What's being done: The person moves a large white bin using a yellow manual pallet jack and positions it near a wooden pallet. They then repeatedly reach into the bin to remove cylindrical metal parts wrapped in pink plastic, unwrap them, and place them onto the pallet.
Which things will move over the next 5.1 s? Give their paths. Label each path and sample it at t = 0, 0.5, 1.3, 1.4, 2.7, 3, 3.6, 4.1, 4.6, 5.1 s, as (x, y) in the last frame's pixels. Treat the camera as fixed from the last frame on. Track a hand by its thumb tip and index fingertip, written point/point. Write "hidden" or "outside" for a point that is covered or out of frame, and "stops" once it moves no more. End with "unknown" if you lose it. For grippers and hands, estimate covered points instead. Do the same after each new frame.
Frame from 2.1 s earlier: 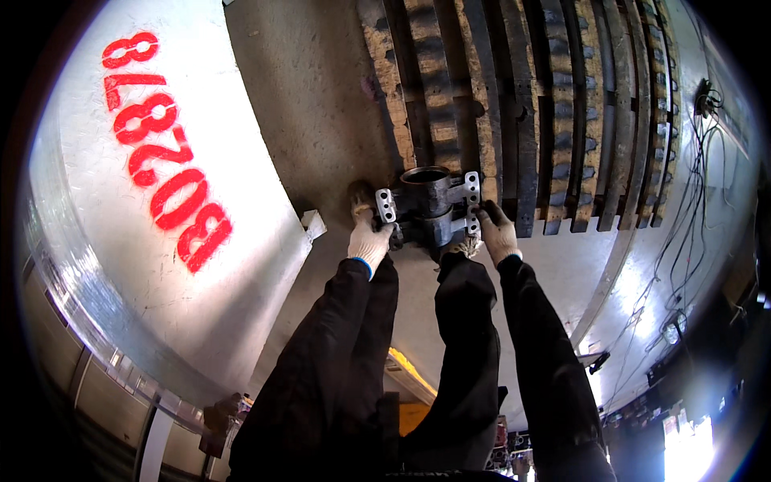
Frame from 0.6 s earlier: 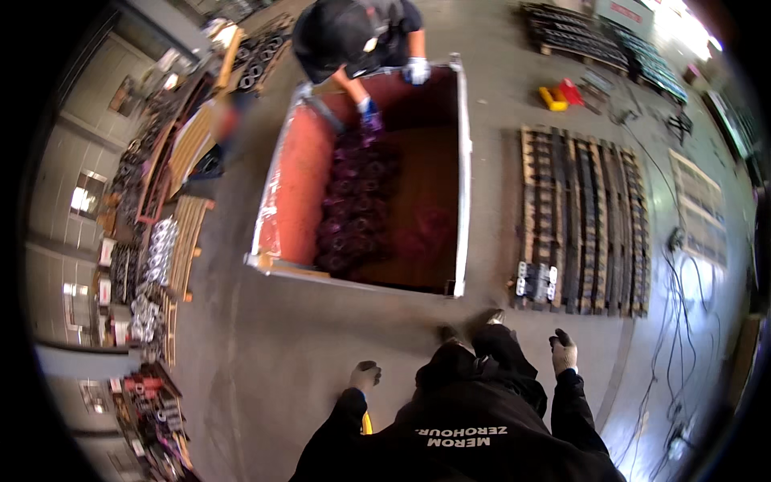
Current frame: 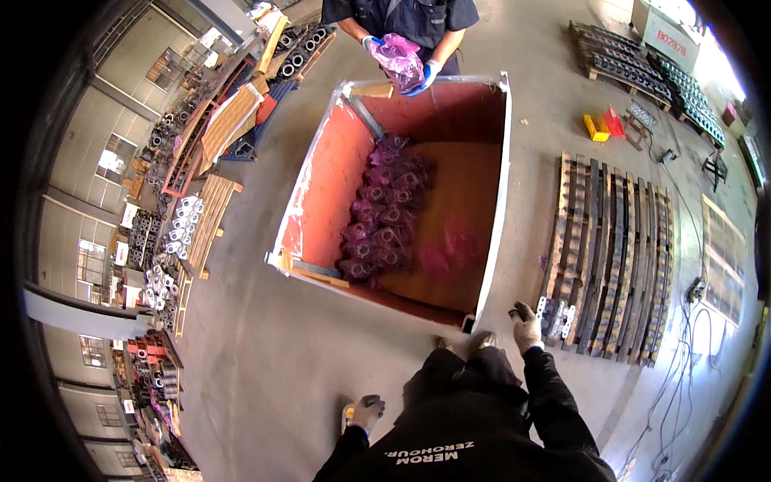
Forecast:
cylindrical metal part with mounting flanges: (389, 257) (389, 257) (389, 257) (389, 257) (403, 252) (399, 241) (393, 263) (401, 289) (378, 272) (364, 273)
pink plastic bag: (389, 257) (389, 257) (389, 257) (389, 257) (405, 251) (404, 237) (396, 261) (412, 281) (382, 260) (363, 261)
left hand: (380, 403)/(378, 398) (345, 325)/(345, 319) (404, 282)/(400, 291) (413, 284)/(411, 294) (400, 297)/(399, 298) (377, 273)/(377, 253) (352, 270)/(353, 243) (390, 338)/(399, 329) (387, 319)/(392, 313) (375, 318)/(375, 311)
right hand: (512, 313)/(514, 304) (488, 253)/(514, 245) (526, 283)/(544, 265) (533, 288)/(554, 270) (510, 274)/(531, 256) (446, 252)/(461, 234) (456, 297)/(450, 266) (475, 290)/(468, 245) (431, 256)/(442, 228) (407, 253)/(409, 247)

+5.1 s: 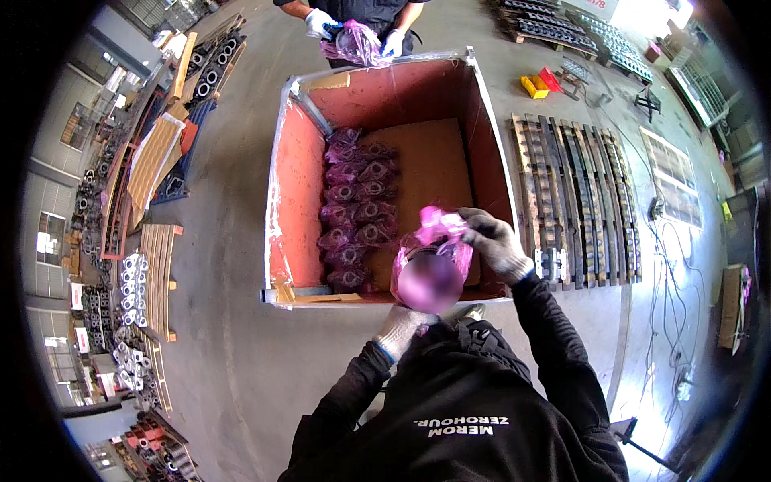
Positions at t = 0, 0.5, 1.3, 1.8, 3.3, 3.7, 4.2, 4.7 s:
cylindrical metal part with mounting flanges: (431, 274) (441, 275) (432, 275) (419, 239) (455, 282) (456, 278) stops
pink plastic bag: (434, 259) (452, 261) (438, 271) (417, 277) (446, 270) (450, 268) (443, 269) (425, 240)
left hand: (435, 318)/(432, 311) (437, 320)/(434, 314) (426, 327)/(423, 321) (424, 295)/(426, 281) (428, 275)/(439, 243) (451, 242)/(448, 239) (443, 249)/(439, 246) (399, 218)/(399, 221)
right hand: (464, 239)/(461, 232) (511, 240)/(504, 237) (485, 241)/(483, 236) (456, 316)/(454, 308) (459, 321)/(473, 293) (458, 314)/(475, 295) (458, 317)/(473, 296) (457, 318)/(467, 304)

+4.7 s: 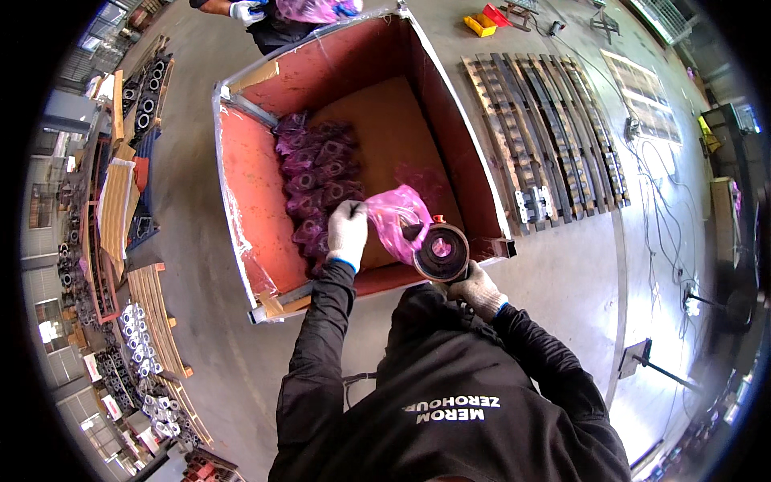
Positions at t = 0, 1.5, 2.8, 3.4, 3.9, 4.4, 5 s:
cylindrical metal part with mounting flanges: (441, 252) (509, 282) (597, 226) (565, 210) (543, 184) (527, 175) (524, 183)
pink plastic bag: (396, 219) (448, 210) hidden hidden hidden hidden hidden
left hand: (364, 203)/(365, 205) (450, 221)/(475, 237) (551, 208)/(554, 214) (538, 204)/(532, 211) (520, 191)/(520, 193) (510, 183)/(504, 185) (507, 191)/(502, 193)
right hand: (449, 292)/(457, 273) (495, 309)/(515, 282) (607, 254)/(600, 254) (577, 228)/(576, 230) (551, 192)/(549, 189) (535, 179)/(534, 176) (534, 188)/(532, 187)

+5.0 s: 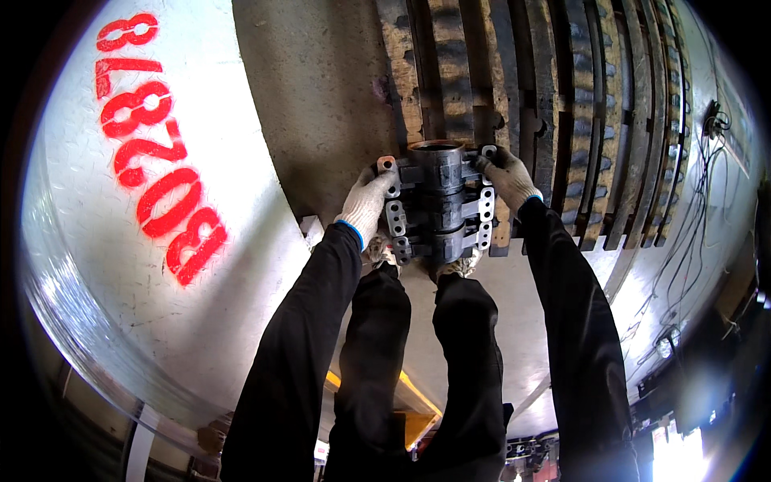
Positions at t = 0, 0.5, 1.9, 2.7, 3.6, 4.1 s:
left hand: (393, 174)/(391, 167) (396, 193)/(391, 185) (391, 194)/(388, 189) (377, 411)/(368, 384) (216, 394)/(211, 386) (227, 406)/(222, 399)
right hand: (479, 161)/(481, 152) (486, 173)/(483, 166) (481, 175)/(479, 166) (505, 379)/(511, 371) (463, 413)/(476, 398) (438, 405)/(451, 390)

